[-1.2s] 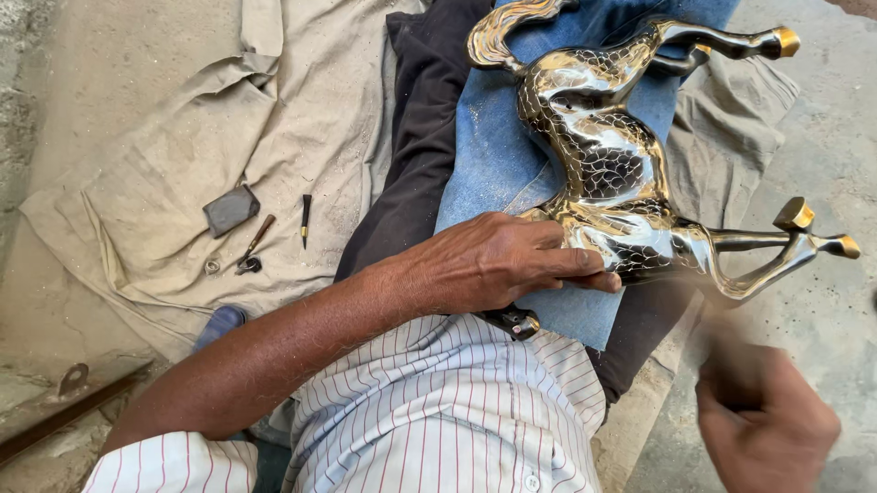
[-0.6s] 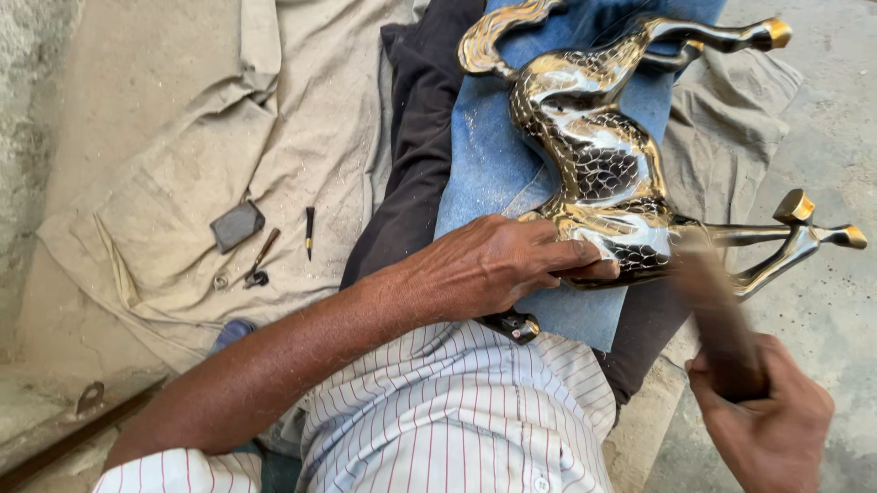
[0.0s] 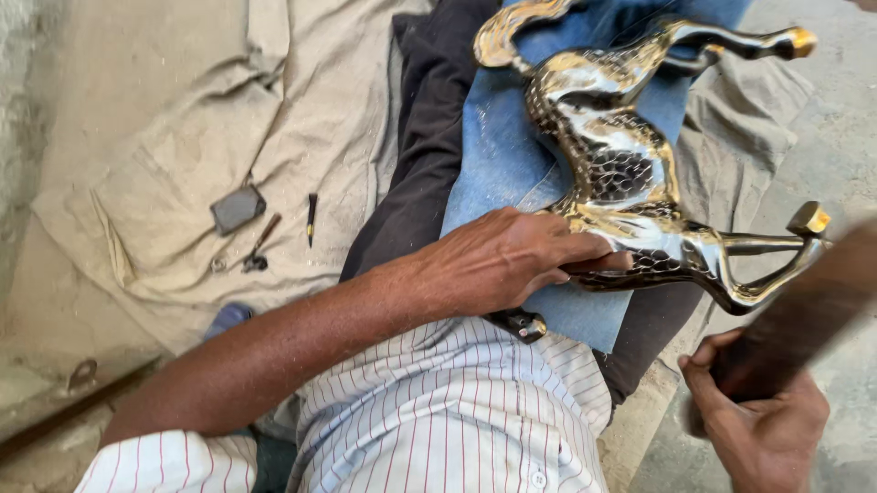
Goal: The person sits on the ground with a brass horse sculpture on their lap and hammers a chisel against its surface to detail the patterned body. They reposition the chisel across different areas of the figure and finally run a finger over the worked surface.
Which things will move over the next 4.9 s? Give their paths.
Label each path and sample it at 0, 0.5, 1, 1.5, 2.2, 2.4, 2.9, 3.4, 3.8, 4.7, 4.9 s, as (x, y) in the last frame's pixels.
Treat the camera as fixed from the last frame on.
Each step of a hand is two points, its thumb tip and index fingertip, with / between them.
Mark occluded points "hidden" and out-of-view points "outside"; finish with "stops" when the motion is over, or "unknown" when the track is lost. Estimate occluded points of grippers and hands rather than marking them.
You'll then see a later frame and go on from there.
wooden mallet stick: (795, 318) (803, 377) (858, 368) (836, 334) outside (766, 232) outside outside (788, 291) outside outside
small metal chisel: (600, 263) (596, 261) (629, 242) (626, 254) (627, 245) (625, 239) (625, 241) (619, 237) (614, 234) (608, 240) (607, 238)
left hand: (564, 278)/(603, 248) (567, 288)/(612, 247) (608, 277)/(655, 221) (601, 281)/(651, 238) (601, 277)/(643, 224) (600, 277)/(646, 220) (594, 273)/(638, 219) (592, 272)/(638, 221) (592, 275)/(630, 217) (585, 273)/(621, 223) (579, 273)/(625, 224)
right hand: (690, 367)/(707, 351) (705, 354)/(731, 350) (760, 401)/(818, 355) (853, 403)/outside (808, 334)/(834, 314) (776, 301)/(798, 272) (859, 339)/(855, 309) (844, 357)/outside (847, 363)/(868, 349) (825, 347)/(861, 337) (813, 343)/(847, 322)

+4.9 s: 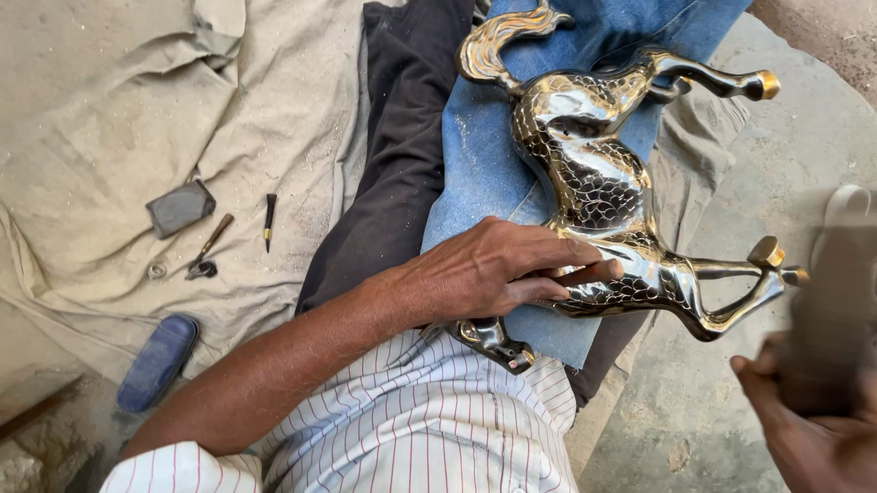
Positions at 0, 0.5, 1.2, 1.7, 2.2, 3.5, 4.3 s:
black and gold brass horse sculpture: (600, 194) (600, 194) (600, 194) (600, 194) (600, 194) (589, 187) (554, 259)
wooden mallet stick: (832, 315) (831, 352) (824, 339) (797, 331) (796, 324) hidden hidden
small metal chisel: (589, 274) (585, 274) (581, 272) (574, 266) (573, 278) outside outside
left hand: (560, 306)/(608, 262) (557, 304)/(603, 264) (555, 305)/(592, 256) (552, 302)/(588, 246) (556, 309)/(596, 256) (527, 2)/outside (761, 24)/(751, 1)
right hand: (752, 366)/(780, 349) (737, 363)/(771, 348) (756, 348)/(768, 329) (734, 352)/(753, 335) (737, 388)/(767, 379) (723, 240)/(729, 256) (643, 341)/(638, 362)

